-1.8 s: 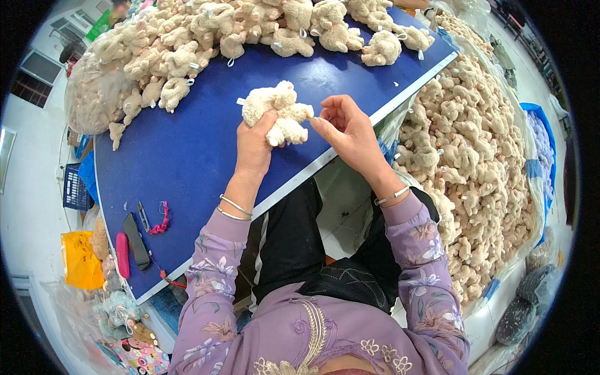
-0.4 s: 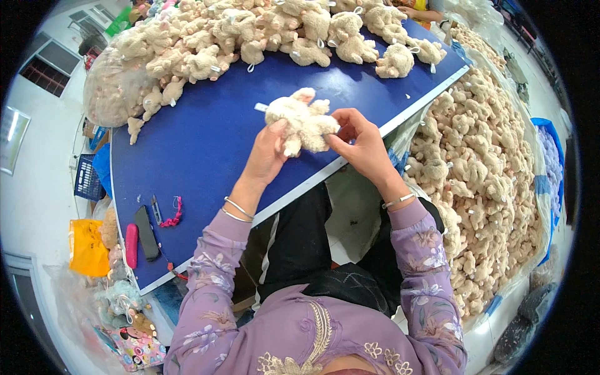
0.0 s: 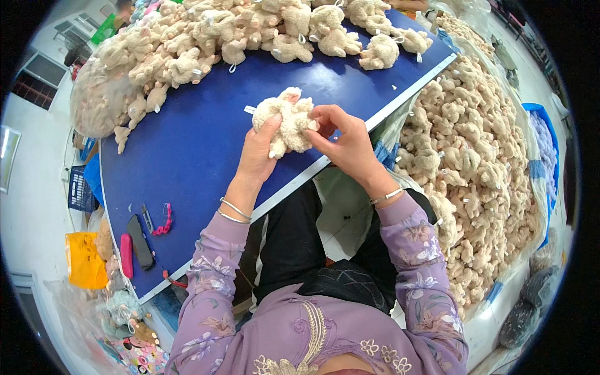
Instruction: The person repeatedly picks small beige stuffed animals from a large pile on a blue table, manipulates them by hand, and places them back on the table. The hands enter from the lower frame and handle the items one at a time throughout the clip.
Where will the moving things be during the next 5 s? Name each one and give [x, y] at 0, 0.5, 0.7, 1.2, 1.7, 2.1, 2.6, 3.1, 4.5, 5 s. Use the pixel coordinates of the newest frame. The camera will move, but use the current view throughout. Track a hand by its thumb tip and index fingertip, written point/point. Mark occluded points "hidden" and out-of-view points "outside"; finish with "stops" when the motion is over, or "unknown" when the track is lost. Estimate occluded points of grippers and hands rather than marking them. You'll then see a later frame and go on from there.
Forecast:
beige plush bunny: [285, 122] [274, 118] [276, 119] [270, 119] [278, 120] [286, 119] hidden hidden hidden hidden
beige plush bunny: [380, 53] [380, 53] [380, 53] [380, 53] [380, 53] [380, 53] [380, 53] [380, 53] [380, 53] [391, 59]
bunch of beige plush bunnies: hidden hidden hidden hidden hidden hidden hidden [173, 71] [249, 86] [253, 84]
left hand: [277, 116]/[289, 105] [265, 114]/[275, 105] [267, 114]/[277, 106] [262, 114]/[270, 106] [266, 113]/[273, 105] [263, 112]/[278, 105] [284, 99]/[294, 104] [138, 79]/[142, 84] [259, 73]/[246, 53] [309, 168]/[313, 146]
right hand: [309, 133]/[314, 119] [306, 136]/[313, 127] [296, 147]/[303, 134] [301, 151]/[304, 141] [306, 131]/[310, 135] [319, 128]/[319, 130] [339, 105]/[340, 106] [342, 113]/[347, 117] [331, 107]/[335, 106] [384, 66]/[401, 58]

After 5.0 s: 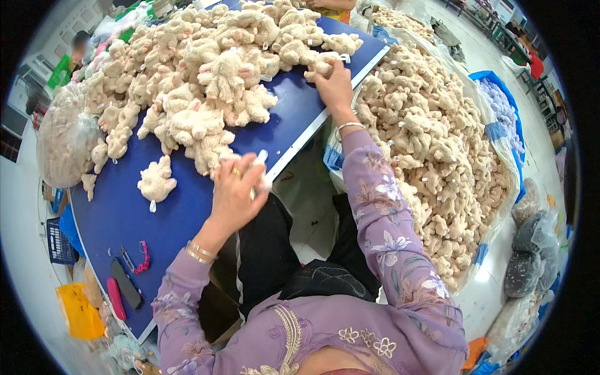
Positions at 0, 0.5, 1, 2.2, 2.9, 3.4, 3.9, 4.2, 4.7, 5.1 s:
beige plush bunny: [322, 67] [310, 128] [259, 99] [254, 108] [261, 109] [271, 106] hidden hidden hidden hidden
beige plush bunny: [242, 175] [257, 132] hidden hidden hidden hidden [260, 132] [264, 131] [269, 129] [263, 122]
left hand: [261, 183]/[260, 163] [292, 132]/[296, 132] [263, 111]/[274, 113] [262, 106]/[263, 99] [279, 116]/[266, 105] [286, 119]/[273, 105] [261, 128]/[238, 109] [263, 121]/[242, 109] [260, 115]/[265, 115] [250, 112]/[254, 108]
right hand: [316, 74]/[332, 63] [330, 121]/[314, 105] [293, 125]/[296, 122] [280, 135]/[288, 126] [289, 137]/[295, 132] [297, 121]/[297, 118] [290, 132]/[294, 125] [285, 146]/[291, 135] [293, 129]/[295, 121] [286, 135]/[286, 137]

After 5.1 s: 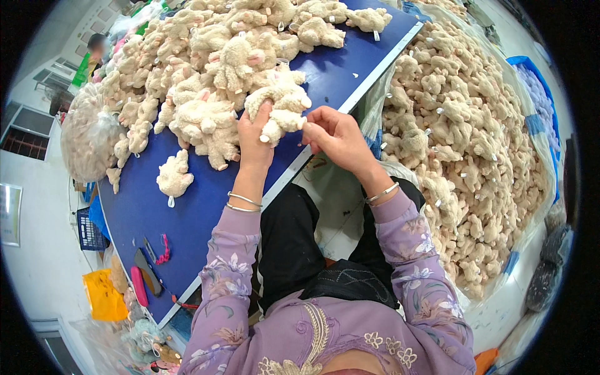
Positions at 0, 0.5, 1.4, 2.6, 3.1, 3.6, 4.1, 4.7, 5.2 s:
beige plush bunny: [278, 77] [278, 77] [285, 86] [296, 117] [277, 110] [279, 107] [435, 32] hidden hidden
beige plush bunny: [320, 35] [320, 35] [320, 35] [320, 35] [320, 35] [320, 35] [320, 35] [275, 87] [263, 96]
left hand: [265, 101]/[270, 96] [278, 103]/[277, 96] [291, 114]/[280, 102] [291, 110]/[300, 103] [270, 106]/[277, 102] [269, 102]/[264, 90] [279, 98]/[281, 94] [272, 95]/[283, 91] [262, 96]/[270, 84]
right hand: [305, 126]/[306, 127] [307, 131]/[305, 119] [377, 80]/[373, 75] [317, 119]/[316, 109] [314, 129]/[316, 111] [310, 124]/[317, 126] [393, 44]/[389, 38] [303, 102]/[305, 97] [318, 83]/[313, 83]

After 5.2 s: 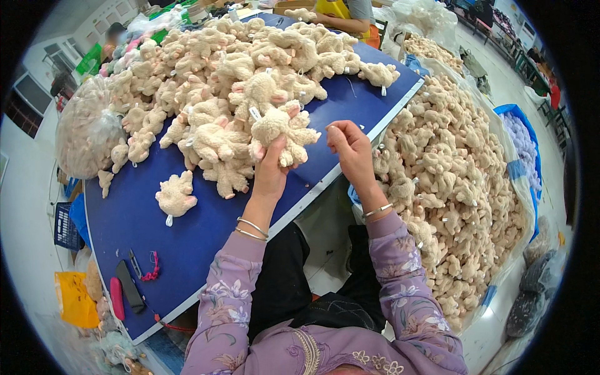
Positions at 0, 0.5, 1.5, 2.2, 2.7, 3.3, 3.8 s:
beige plush bunny: [283, 134] [283, 134] [283, 139] [280, 138] [284, 138] [279, 134] [320, 114]
left hand: [283, 134]/[290, 124] [277, 133]/[293, 128] [290, 140]/[293, 133] [292, 141]/[288, 128] [294, 142]/[289, 122] [271, 131]/[291, 131] [285, 137]/[301, 135]
right hand: [332, 130]/[327, 130] [315, 141]/[314, 135] [314, 155]/[316, 147] [304, 160]/[308, 155] [310, 158]/[318, 155] [320, 144]/[317, 136] [356, 124]/[350, 115]

